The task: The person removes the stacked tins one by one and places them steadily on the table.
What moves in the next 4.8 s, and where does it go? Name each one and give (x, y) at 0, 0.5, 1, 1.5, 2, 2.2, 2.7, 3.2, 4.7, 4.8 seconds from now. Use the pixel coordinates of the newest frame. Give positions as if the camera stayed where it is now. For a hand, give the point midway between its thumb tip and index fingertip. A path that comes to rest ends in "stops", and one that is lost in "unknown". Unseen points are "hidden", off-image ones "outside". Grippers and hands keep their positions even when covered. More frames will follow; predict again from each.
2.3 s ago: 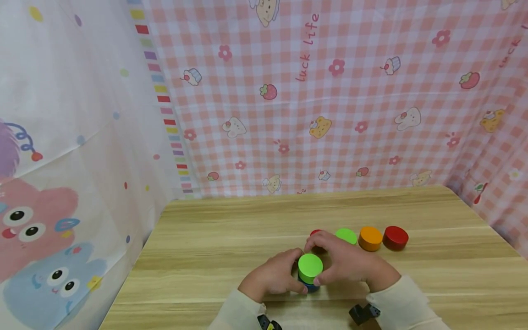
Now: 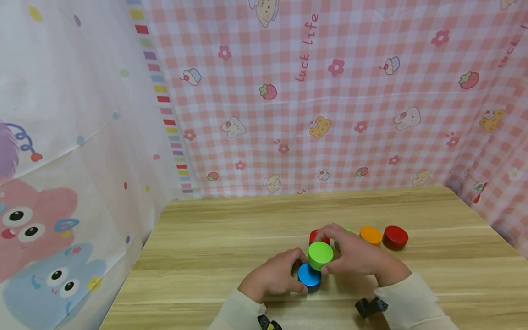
green round tin: (320, 256) (326, 250) (331, 245) (337, 242) (343, 239) (345, 237) (349, 234) (354, 232) (370, 226) (372, 225)
right hand: (314, 253) (320, 248) (325, 242) (330, 240) (335, 236) (337, 234) (341, 232) (345, 229) (360, 223) (361, 222)

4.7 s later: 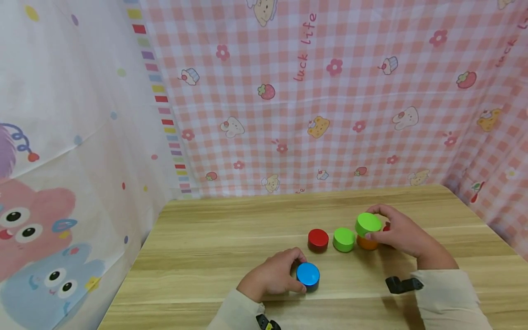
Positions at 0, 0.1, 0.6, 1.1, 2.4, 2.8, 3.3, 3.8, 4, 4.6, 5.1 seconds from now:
green round tin: (369, 225) (370, 225) (373, 224) (377, 224) (392, 220) (399, 222) (409, 221) (418, 224) (419, 226) (420, 232) (419, 236)
right hand: (358, 222) (359, 222) (363, 221) (365, 220) (382, 218) (389, 217) (399, 217) (408, 219) (410, 221) (410, 228) (409, 232)

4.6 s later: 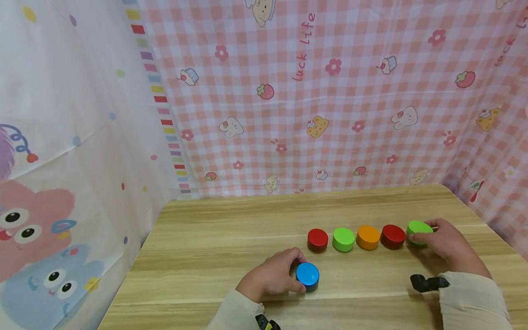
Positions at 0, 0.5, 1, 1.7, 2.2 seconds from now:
blue round tin: (307, 276) (307, 276) (306, 269) (291, 250) (287, 245)
left hand: (303, 273) (303, 272) (302, 265) (289, 247) (284, 241)

